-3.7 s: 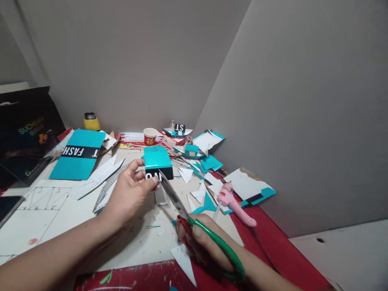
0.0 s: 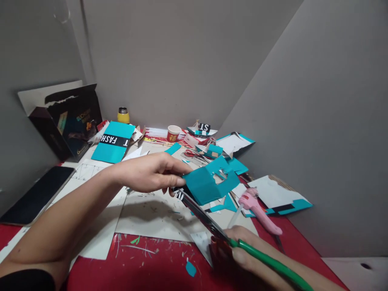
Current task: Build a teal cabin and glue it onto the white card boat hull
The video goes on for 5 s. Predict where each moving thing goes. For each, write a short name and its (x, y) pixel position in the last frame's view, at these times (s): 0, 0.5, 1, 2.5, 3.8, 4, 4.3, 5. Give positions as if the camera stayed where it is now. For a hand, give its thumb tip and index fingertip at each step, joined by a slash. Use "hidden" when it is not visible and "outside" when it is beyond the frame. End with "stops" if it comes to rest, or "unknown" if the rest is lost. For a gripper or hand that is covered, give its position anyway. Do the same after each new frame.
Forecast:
teal and black folded card cabin: (207, 183) (207, 184) (173, 114) (178, 141) (158, 117) (178, 133) (194, 152) (194, 152)
large scissors with green and orange handles: hidden (225, 239) (205, 218) hidden (187, 197) (194, 200) stops
left hand: (186, 186)/(198, 196) (186, 186)/(195, 197) (170, 126)/(171, 126) (189, 153)/(184, 143) (156, 118)/(149, 120) (179, 138)/(175, 138) (195, 155)/(198, 157) (199, 163)/(200, 153)

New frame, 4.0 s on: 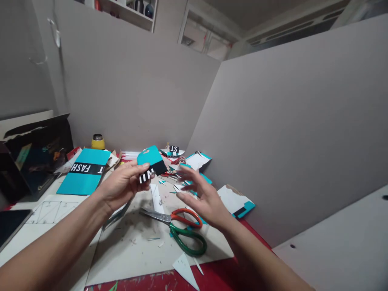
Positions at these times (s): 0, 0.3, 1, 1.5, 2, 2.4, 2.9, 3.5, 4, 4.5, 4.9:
teal and black folded card cabin: (151, 162) (165, 177) (166, 176) (168, 172) (159, 182) (141, 189) (135, 190) (138, 193) (135, 197) stops
white and teal card boat hull: (118, 214) (118, 214) (118, 214) (118, 214) (125, 200) (135, 216) (138, 207) (145, 207) (137, 213) (135, 212) (134, 214)
left hand: (152, 166)/(149, 167) (166, 180)/(170, 181) (170, 186)/(171, 177) (144, 160)/(141, 158) (117, 196)/(112, 199) (127, 213)/(126, 212) (122, 199)/(122, 196) (133, 202)/(131, 190) (125, 207)/(125, 203) (122, 205)/(122, 205) (121, 207)/(122, 206)
right hand: (177, 194)/(175, 169) (174, 191)/(175, 175) (178, 188)/(174, 194) (181, 178)/(178, 178) (174, 180)/(169, 177) (150, 181)/(153, 183) (141, 182)/(144, 185) (140, 185)/(142, 188) (138, 186)/(142, 190) (138, 189)/(142, 193) (139, 190)/(142, 195)

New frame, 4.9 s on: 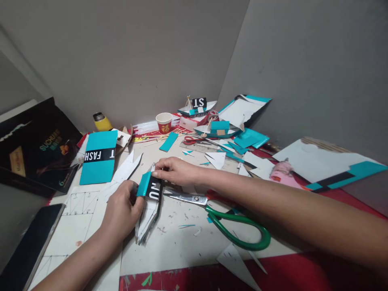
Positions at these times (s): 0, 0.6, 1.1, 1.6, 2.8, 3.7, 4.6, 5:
teal and black folded card cabin: (149, 186) (150, 187) (149, 189) (150, 189) (147, 191) (152, 203) (147, 198) (150, 198)
white and teal card boat hull: (148, 213) (153, 216) (153, 217) (150, 218) (142, 218) (158, 230) (147, 222) (146, 219)
left hand: (138, 196)/(139, 194) (141, 200)/(140, 188) (139, 199)/(140, 188) (140, 197)/(142, 182) (142, 194)/(140, 182) (139, 216)/(144, 206) (138, 203)/(146, 189) (139, 201)/(143, 194)
right hand: (153, 175)/(158, 180) (143, 181)/(140, 176) (146, 184)/(143, 181) (150, 180)/(144, 179) (161, 192)/(156, 193) (161, 207)/(164, 206) (158, 204)/(159, 205) (166, 207)/(163, 206)

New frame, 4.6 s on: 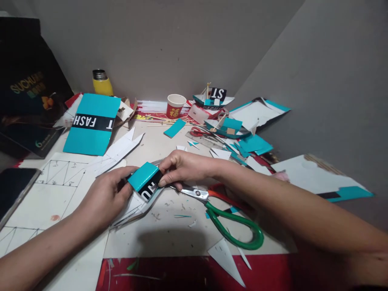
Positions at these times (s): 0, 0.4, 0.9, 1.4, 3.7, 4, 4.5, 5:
teal and black folded card cabin: (145, 179) (148, 180) (146, 183) (178, 238) (68, 168) (71, 159) (72, 162) (74, 163)
large scissors with green and orange handles: (208, 200) (208, 200) (208, 200) (208, 200) (266, 174) (277, 169) stops
white and teal card boat hull: (139, 205) (139, 201) (143, 197) (182, 200) (69, 184) (67, 177) (68, 180) (66, 183)
left hand: (133, 184)/(144, 171) (134, 182)/(139, 175) (134, 180)/(142, 176) (127, 256)/(160, 231) (72, 166)/(70, 167) (66, 170)/(64, 165) (61, 173)/(60, 166) (1, 167)/(11, 149)
right hand: (159, 188)/(159, 189) (166, 193)/(163, 191) (163, 196)/(156, 199) (200, 239)/(180, 248) (311, 207)/(305, 185) (316, 203)/(315, 184) (309, 197)/(300, 184) (286, 217)/(266, 195)

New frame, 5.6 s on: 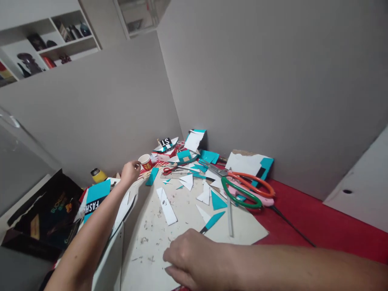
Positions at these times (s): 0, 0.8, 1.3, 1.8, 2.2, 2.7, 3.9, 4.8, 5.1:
left hand: (143, 167)/(141, 164) (151, 159)/(149, 157) (151, 150)/(149, 148) (166, 165)/(166, 162) (164, 161)/(163, 158) unknown
right hand: (171, 275)/(177, 271) (177, 276)/(185, 270) (175, 272)/(186, 269) (184, 271)/(188, 265) (176, 264)/(186, 262) (175, 261)/(184, 261) (174, 203)/(180, 208) (182, 183)/(185, 194) (183, 182)/(187, 194)

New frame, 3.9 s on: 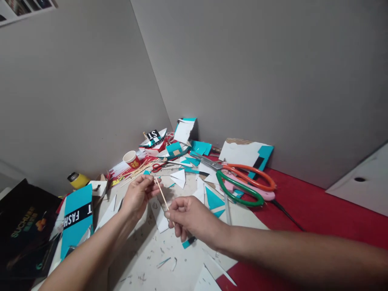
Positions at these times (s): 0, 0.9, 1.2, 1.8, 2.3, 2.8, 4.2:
thin wooden stick: (162, 195) (168, 192) (166, 191) (162, 192) (165, 190) (171, 190) (156, 235)
left hand: (154, 175)/(150, 178) (173, 193)/(167, 190) (164, 195)/(162, 194) (165, 209)/(162, 218) (145, 171)/(144, 170) (154, 158)/(152, 154) (164, 246)/(156, 240)
right hand: (162, 213)/(170, 217) (170, 189)/(175, 201) (170, 187)/(176, 201) (170, 199)/(179, 212) (171, 204)/(179, 219) (169, 218)/(175, 228) (157, 257)/(170, 260)

